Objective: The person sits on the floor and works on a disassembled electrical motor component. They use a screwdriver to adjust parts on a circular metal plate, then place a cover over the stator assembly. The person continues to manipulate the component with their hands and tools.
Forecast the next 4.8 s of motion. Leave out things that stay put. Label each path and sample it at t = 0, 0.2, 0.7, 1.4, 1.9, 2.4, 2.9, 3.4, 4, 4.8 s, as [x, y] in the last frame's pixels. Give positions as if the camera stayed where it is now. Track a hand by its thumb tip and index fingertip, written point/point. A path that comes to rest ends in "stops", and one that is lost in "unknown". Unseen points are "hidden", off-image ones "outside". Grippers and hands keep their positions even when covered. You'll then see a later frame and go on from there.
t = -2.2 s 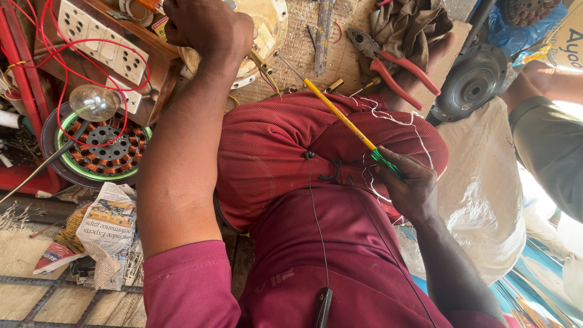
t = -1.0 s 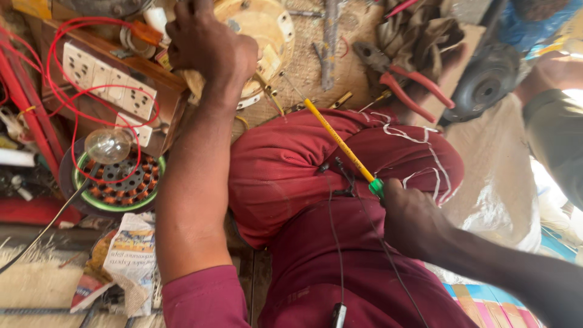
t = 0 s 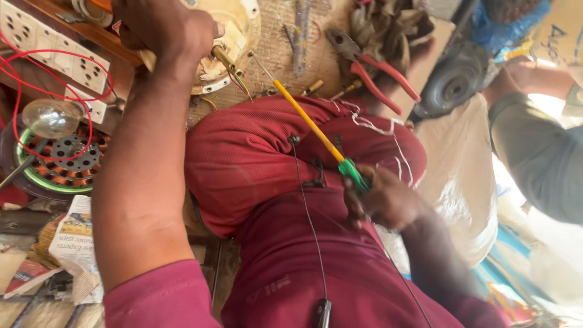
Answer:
long yellow screwdriver with green handle: [312, 126] [319, 119] [312, 117] [313, 108] [323, 92] [302, 120] [291, 129] [294, 136] [310, 118] [407, 86]
cream round fan motor housing with shaft: [204, 38] [197, 34] [190, 28] [192, 17] outside [179, 33] [179, 35] [189, 26] [188, 42] [245, 57]
left hand: [191, 24]/outside [194, 20]/outside [188, 20]/outside [185, 22]/outside outside [195, 27]/outside [205, 28]/outside [207, 27]/outside [198, 63]/outside [247, 91]/[205, 50]
right hand: [354, 207]/[345, 185] [356, 174]/[363, 149] [354, 193]/[363, 176] [364, 199]/[356, 185] [350, 149]/[340, 131] [336, 167]/[327, 140] [324, 194]/[320, 184] [323, 201]/[321, 202] [344, 179]/[344, 174] [388, 180]/[391, 160]

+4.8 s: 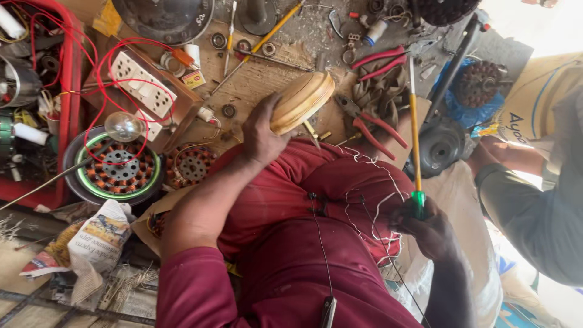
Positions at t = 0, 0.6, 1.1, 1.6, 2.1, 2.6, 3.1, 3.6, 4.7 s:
long yellow screwdriver with green handle: [415, 142] [379, 153] [345, 170] [343, 166] [340, 163] [338, 162] [331, 164] [350, 153] [347, 153]
cream round fan motor housing with shaft: [302, 103] [266, 105] [266, 91] [266, 92] [265, 92] [262, 90] [267, 86] [262, 88] hidden
left hand: [296, 129]/[278, 93] [281, 114]/[263, 89] [273, 98]/[262, 51] [264, 93]/[254, 52] [264, 92]/[254, 50] [265, 85]/[256, 50] [261, 75]/[258, 50] [261, 80]/[250, 50] unknown
right hand: [405, 221]/[406, 204] [399, 220]/[407, 200] [373, 208]/[375, 194] [375, 203]/[368, 195] [373, 201]/[368, 192] [370, 207]/[371, 187] [366, 227]/[368, 215] [378, 194]/[383, 173] [408, 218]/[387, 202]

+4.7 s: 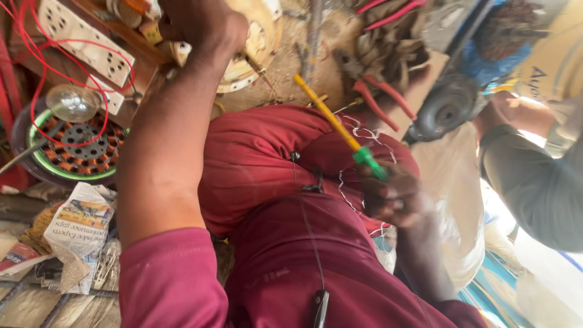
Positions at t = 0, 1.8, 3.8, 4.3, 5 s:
long yellow screwdriver with green handle: [333, 120] [320, 118] [326, 132] [312, 134] [338, 133]
cream round fan motor housing with shaft: hidden [217, 35] [223, 48] [226, 56] [230, 67]
right hand: [400, 196]/[378, 178] [364, 190]/[346, 169] [354, 184]/[360, 159] [349, 217]/[346, 202] [376, 190]/[374, 178]

